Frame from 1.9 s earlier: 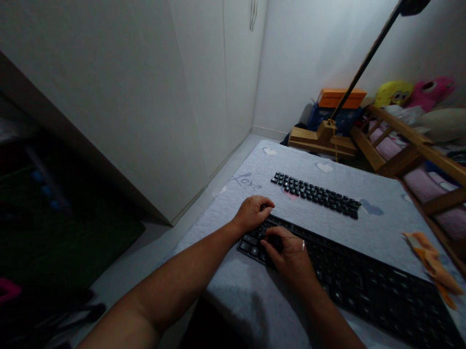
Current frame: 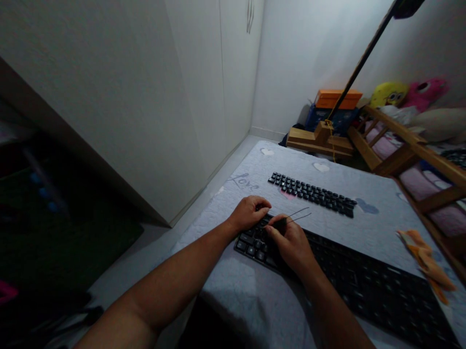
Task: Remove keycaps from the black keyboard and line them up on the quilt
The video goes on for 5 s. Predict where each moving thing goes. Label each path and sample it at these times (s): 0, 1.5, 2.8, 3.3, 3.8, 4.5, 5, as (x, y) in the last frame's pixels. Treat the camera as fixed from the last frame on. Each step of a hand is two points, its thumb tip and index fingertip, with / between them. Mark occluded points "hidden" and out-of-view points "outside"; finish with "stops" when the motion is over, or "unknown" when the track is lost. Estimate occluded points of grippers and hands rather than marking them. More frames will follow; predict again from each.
wire keycap puller: (288, 217) (305, 222) (335, 232) stops
small black keycap: (264, 229) (278, 221) (276, 186) (274, 186) (274, 186) (279, 186) (278, 186)
left hand: (268, 210)/(272, 209) (277, 225)/(279, 220) (274, 189)/(278, 185) (274, 189)/(272, 187) (272, 189)/(274, 186) (276, 187)/(279, 186) (275, 187)/(279, 184)
right hand: (269, 227)/(269, 226) (284, 222)/(283, 223) (309, 226)/(309, 226) stops

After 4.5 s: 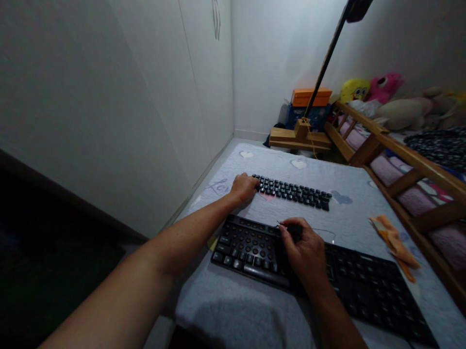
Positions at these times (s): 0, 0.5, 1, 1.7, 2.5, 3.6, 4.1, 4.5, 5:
wire keycap puller: (307, 230) (307, 231) (306, 231) (284, 233) (257, 232) (251, 241) (249, 242) (249, 246) (253, 242)
left hand: (255, 190)/(258, 188) (254, 190)/(258, 186) (248, 196)/(251, 193) (234, 214)/(238, 211) stops
right hand: (283, 226)/(283, 226) (283, 226)/(283, 226) (280, 228)/(281, 227) (259, 239)/(259, 237) (238, 240)/(236, 239) (235, 247)/(233, 249) (232, 249)/(231, 252) (231, 251)/(228, 254) (236, 247)/(232, 249)

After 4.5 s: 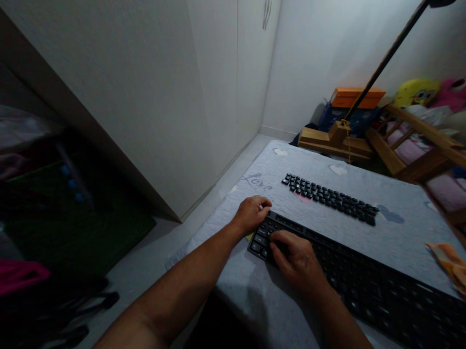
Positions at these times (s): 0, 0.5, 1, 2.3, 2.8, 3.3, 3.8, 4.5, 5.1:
wire keycap puller: (293, 243) (297, 241) (295, 243) (287, 233) (287, 233) (287, 233) (288, 226) (289, 223) (279, 234)
right hand: (274, 244)/(269, 247) (278, 242)/(274, 243) (275, 240)/(271, 243) (270, 234)/(266, 235) (269, 236)/(267, 234) (269, 236)/(266, 235) (270, 231)/(269, 231) (270, 229)/(270, 229) (268, 236)/(264, 236)

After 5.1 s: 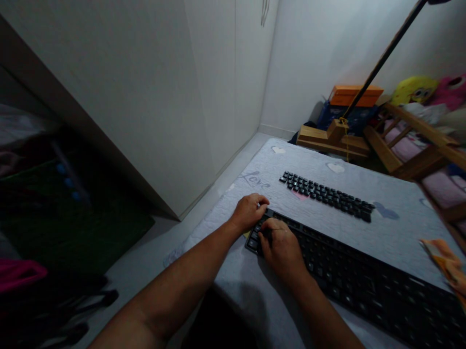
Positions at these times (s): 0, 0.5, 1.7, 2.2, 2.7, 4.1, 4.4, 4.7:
wire keycap puller: (275, 231) (275, 230) (282, 217) (281, 219) (280, 215) (276, 228) (283, 218) (290, 215)
right hand: (265, 233)/(260, 233) (263, 231)/(261, 232) (267, 225)/(266, 224) (265, 227)/(265, 226) (266, 225)/(265, 223) (263, 231)/(261, 231) (266, 226)/(266, 226) (270, 222)/(272, 222)

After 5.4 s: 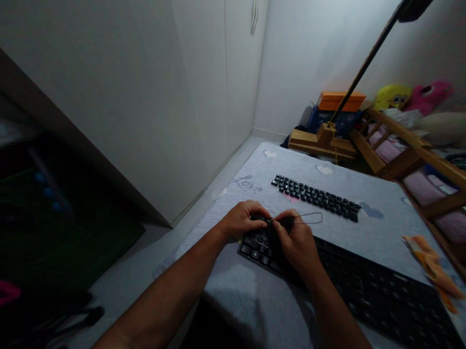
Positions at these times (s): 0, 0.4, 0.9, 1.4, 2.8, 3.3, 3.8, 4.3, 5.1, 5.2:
wire keycap puller: (298, 218) (300, 218) (327, 226) (341, 243) (345, 246) (350, 243) (339, 244) (314, 249) (282, 238) (281, 238)
wide black keycap: (267, 222) (271, 222) (284, 221) (273, 191) (275, 186) stops
left hand: (267, 226)/(270, 219) (270, 226)/(272, 219) (279, 223)/(281, 217) (268, 193)/(270, 189) (272, 188)/(272, 186) (271, 187)/(271, 185) (264, 210)/(266, 208) (257, 211)/(257, 210) stops
right hand: (275, 222)/(276, 222) (280, 223)/(280, 223) (302, 221)/(301, 222) (317, 231)/(315, 231) (319, 232)/(319, 233) (320, 232)/(320, 232) (311, 234)/(313, 233) (286, 244)/(286, 243) (263, 245)/(262, 243) (261, 245)/(261, 244)

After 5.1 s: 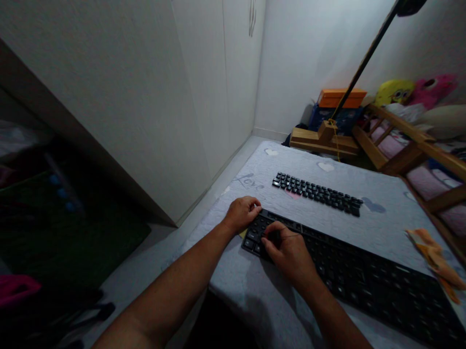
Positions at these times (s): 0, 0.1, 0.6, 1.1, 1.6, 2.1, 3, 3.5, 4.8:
wire keycap puller: (284, 232) (283, 232) (278, 233) (276, 237) (276, 232) (275, 230) (277, 219) (275, 231) (288, 217)
right hand: (265, 239)/(265, 237) (264, 239)/(264, 238) (262, 238)/(262, 238) (261, 241)/(261, 242) (259, 237)/(260, 236) (258, 236)/(259, 233) (261, 228)/(261, 229) (260, 235)/(259, 233) (266, 225)/(267, 226)

